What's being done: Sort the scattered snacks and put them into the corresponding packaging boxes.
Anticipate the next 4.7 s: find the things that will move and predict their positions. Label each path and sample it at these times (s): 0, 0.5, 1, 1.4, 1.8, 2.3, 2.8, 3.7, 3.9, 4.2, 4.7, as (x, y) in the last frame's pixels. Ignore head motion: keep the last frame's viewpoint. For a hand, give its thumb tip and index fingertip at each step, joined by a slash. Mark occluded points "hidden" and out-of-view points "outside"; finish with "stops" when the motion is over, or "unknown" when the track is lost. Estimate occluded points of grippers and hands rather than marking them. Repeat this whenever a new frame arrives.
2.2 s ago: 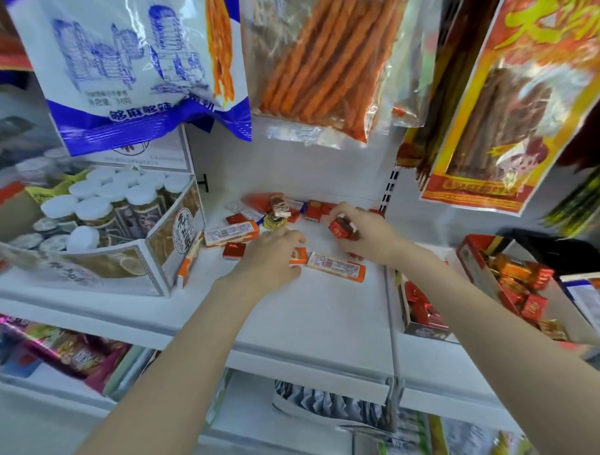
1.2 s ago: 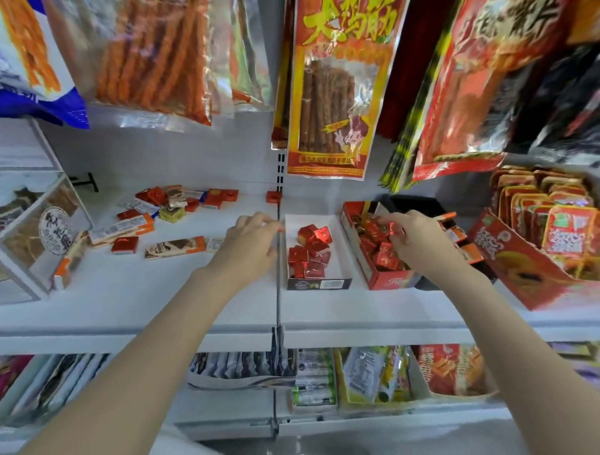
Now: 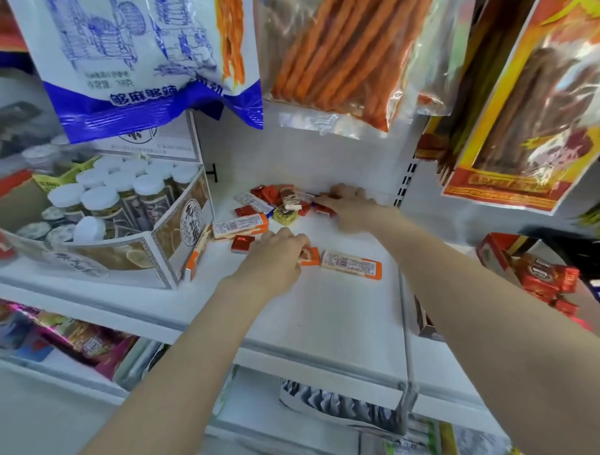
orange-ended chocolate bar: (352, 265) (352, 265) (352, 265) (352, 265) (352, 265) (352, 265) (333, 285) (317, 224) (338, 263) (347, 264) (314, 279)
orange-ended chocolate bar: (306, 256) (306, 256) (306, 256) (306, 256) (306, 256) (306, 256) (288, 271) (296, 253) stops
orange-ended chocolate bar: (240, 225) (240, 225) (240, 225) (240, 225) (240, 225) (240, 225) (240, 225) (288, 258) (296, 268) (314, 287) (313, 292)
blue-ended chocolate bar: (306, 197) (306, 197) (306, 197) (306, 197) (306, 197) (306, 197) (306, 197) (310, 205) (325, 241) (356, 298) hidden
red square chocolate: (323, 208) (332, 263) (333, 258) (370, 261) (417, 264) hidden hidden hidden hidden hidden hidden
red square chocolate: (345, 227) (349, 251) (353, 248) (453, 272) (477, 261) hidden hidden hidden hidden hidden hidden
red square chocolate: hidden (365, 278) (372, 277) (472, 277) (507, 281) hidden hidden hidden hidden hidden hidden
left hand: (296, 256)/(308, 236) (325, 271)/(319, 246) (343, 260)/(331, 244) (382, 265)/(367, 246) (432, 268)/(420, 247) (369, 250)/(385, 246) (266, 266)/(282, 240) (274, 269)/(291, 238) (277, 273)/(299, 248) (296, 278)/(310, 246) (263, 270)/(240, 249)
right hand: (337, 213)/(311, 194) (336, 278)/(319, 250) (351, 267)/(338, 245) (444, 287)/(437, 263) (478, 282)/(477, 243) (458, 294)/(447, 263) (330, 293)/(325, 261) (321, 229)/(322, 213) (334, 270)/(339, 253) (328, 271)/(351, 269) (301, 291)/(325, 279)

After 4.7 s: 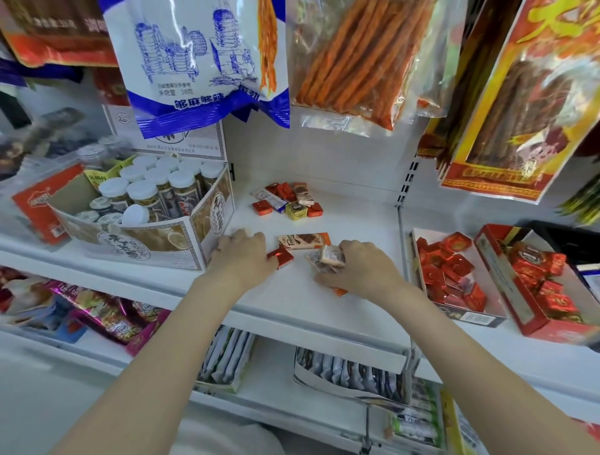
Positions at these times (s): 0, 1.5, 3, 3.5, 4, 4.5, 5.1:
orange-ended chocolate bar: (331, 255) (592, 239) hidden hidden hidden hidden hidden
orange-ended chocolate bar: hidden (597, 247) outside hidden hidden hidden hidden
red square chocolate: (280, 256) (280, 256) (280, 256) (280, 256) (280, 256) (284, 244) (285, 249)
red square chocolate: (315, 210) (315, 210) (315, 210) (315, 210) hidden hidden (355, 248)
left hand: (281, 256)/(260, 239) (562, 246)/(561, 233) outside (396, 242)/(405, 236) (283, 236)/(272, 216) (306, 269)/(301, 231) (294, 265)/(293, 237)
right hand: (316, 273)/(337, 264) outside outside (473, 256)/(454, 229) (269, 189)/(268, 177) (308, 238)/(300, 225) (347, 241)/(344, 235)

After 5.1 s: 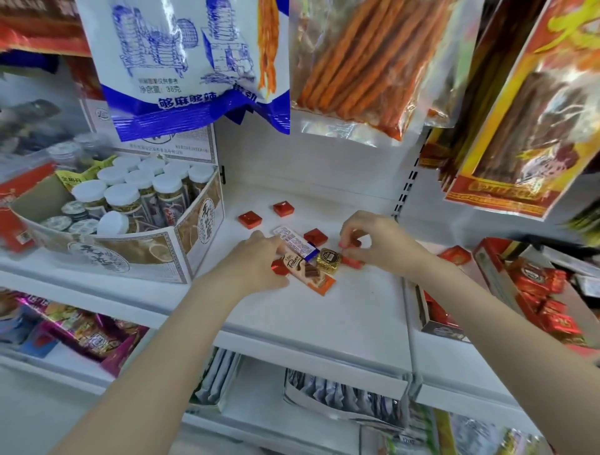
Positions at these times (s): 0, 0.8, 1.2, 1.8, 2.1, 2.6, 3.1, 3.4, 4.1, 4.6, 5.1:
orange-ended chocolate bar: (367, 252) (367, 252) (367, 252) (367, 252) (367, 252) (367, 252) (367, 252) (367, 252) (367, 252) (366, 252) (338, 260)
red square chocolate: (280, 266) (334, 262) (446, 278) hidden hidden hidden hidden hidden hidden hidden hidden
red square chocolate: (249, 220) (249, 220) (249, 220) (249, 220) (254, 219) (264, 242) (329, 250) (418, 267) hidden hidden hidden
red square chocolate: (283, 208) (283, 208) (283, 208) (283, 208) (283, 208) (283, 209) (425, 243) hidden hidden hidden hidden
red square chocolate: (315, 237) (315, 237) (315, 237) (315, 237) (315, 237) (368, 245) (440, 255) hidden hidden hidden hidden
red square chocolate: (352, 261) (452, 249) (464, 285) hidden hidden hidden hidden hidden hidden hidden hidden
left hand: (288, 278)/(287, 247) (341, 272)/(353, 252) (452, 288)/(461, 267) (324, 244)/(339, 232) (259, 238)/(271, 215) (261, 243)/(277, 225) (337, 257)/(343, 234) (429, 275)/(438, 253) (450, 274)/(447, 261) (315, 271)/(315, 233) (291, 283)/(310, 263)
right hand: (344, 254)/(341, 247) (433, 259)/(439, 235) (483, 276)/(467, 257) (403, 243)/(381, 230) (325, 239)/(304, 223) (292, 217)/(271, 207) (416, 251)/(408, 226) (484, 267)/(471, 240) (505, 286)/(483, 284) (387, 270)/(372, 252) (323, 268)/(336, 263)

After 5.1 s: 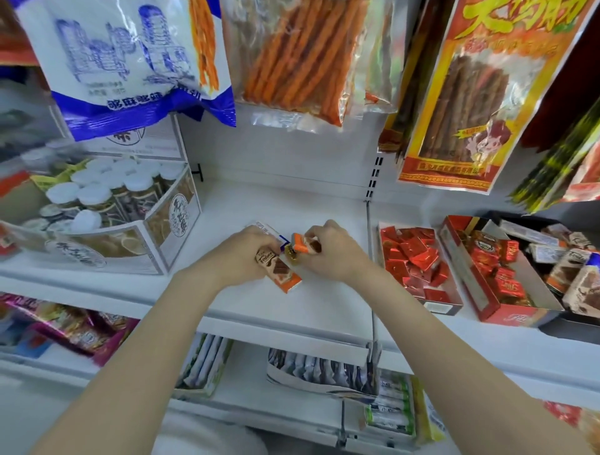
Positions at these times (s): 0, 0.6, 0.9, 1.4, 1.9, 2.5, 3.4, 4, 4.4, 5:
orange-ended chocolate bar: (277, 268) (309, 266) (420, 258) (524, 256) (544, 253) outside hidden hidden hidden hidden
orange-ended chocolate bar: (306, 244) (432, 227) (524, 247) outside hidden hidden hidden hidden hidden hidden
blue-ended chocolate bar: (272, 234) (272, 234) (272, 234) (272, 234) (272, 234) (272, 234) (272, 234) (367, 236) (526, 246) (550, 238)
gold-wrapped square candy: (292, 251) (408, 230) (499, 248) (501, 278) stops
left hand: (263, 269)/(282, 249) (290, 283)/(295, 262) (395, 270)/(399, 244) (498, 266)/(501, 240) (516, 263)/(517, 236) (548, 263)/(546, 240) (345, 238)/(355, 220) (346, 245)/(343, 241) (432, 237)/(442, 238) (497, 264)/(505, 251)
right hand: (292, 253)/(306, 248) (404, 224)/(410, 220) (501, 245)/(507, 240) outside (566, 250)/(545, 247) outside (447, 246)/(437, 239) (374, 249)/(365, 222) (544, 239)/(556, 231) outside/(596, 234)

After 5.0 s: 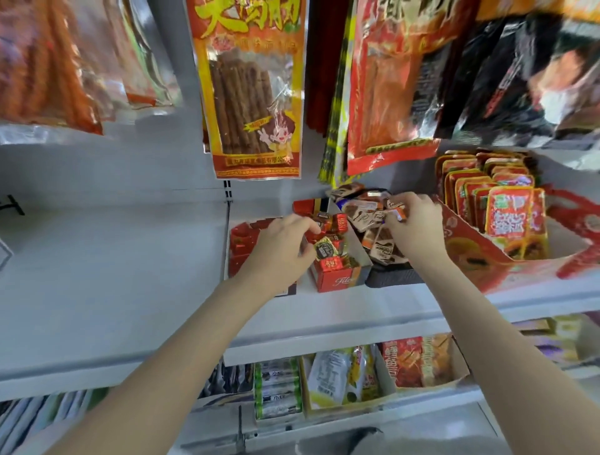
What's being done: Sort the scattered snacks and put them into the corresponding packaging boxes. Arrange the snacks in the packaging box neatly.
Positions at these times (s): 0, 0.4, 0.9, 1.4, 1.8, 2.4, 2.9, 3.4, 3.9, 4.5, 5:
small dark display box for red chocolates: (251, 251) (251, 251) (251, 251) (251, 251) (251, 251) (251, 251) (251, 251) (251, 251) (259, 262) (241, 273) (244, 273)
left hand: (312, 239)/(321, 226) (309, 245)/(318, 233) (307, 243)/(314, 230) (270, 236)/(277, 225) (283, 238)/(292, 229) (389, 254)/(388, 238) (364, 235)/(373, 226) (356, 237)/(367, 226) (238, 260)/(250, 248) (223, 285)/(239, 274) (244, 289)/(248, 270)
right hand: (393, 210)/(391, 196) (377, 233)/(372, 230) (378, 231)/(364, 226) (372, 230)/(371, 235) (375, 225)/(382, 249) (456, 185)/(433, 216) (416, 202)/(416, 211) (410, 216)/(393, 209) (278, 258)/(267, 246) (260, 295)/(246, 278) (267, 279)/(258, 268)

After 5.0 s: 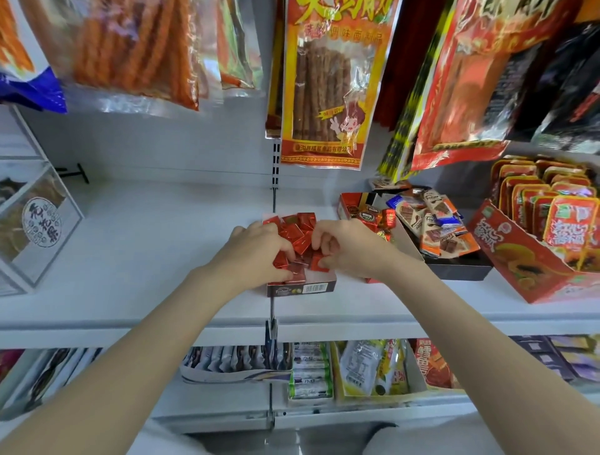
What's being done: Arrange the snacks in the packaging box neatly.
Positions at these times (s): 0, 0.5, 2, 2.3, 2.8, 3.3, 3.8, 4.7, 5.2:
small dark display box for red chocolates: (298, 255) (297, 255) (269, 246) (259, 250) stops
left hand: (298, 271)/(300, 254) (302, 275)/(299, 259) (269, 263)/(269, 247) (260, 272)/(263, 255) (274, 270)/(277, 273) (249, 257)/(262, 254) (247, 251)/(259, 247) (258, 251)/(272, 248) (259, 251)/(273, 247)
right hand: (319, 264)/(313, 252) (318, 272)/(313, 260) (286, 265)/(284, 259) (280, 268)/(274, 267) (284, 240)/(287, 226) (276, 269)/(279, 270) (258, 247)/(266, 234) (281, 253)/(273, 242) (280, 241)/(271, 244)

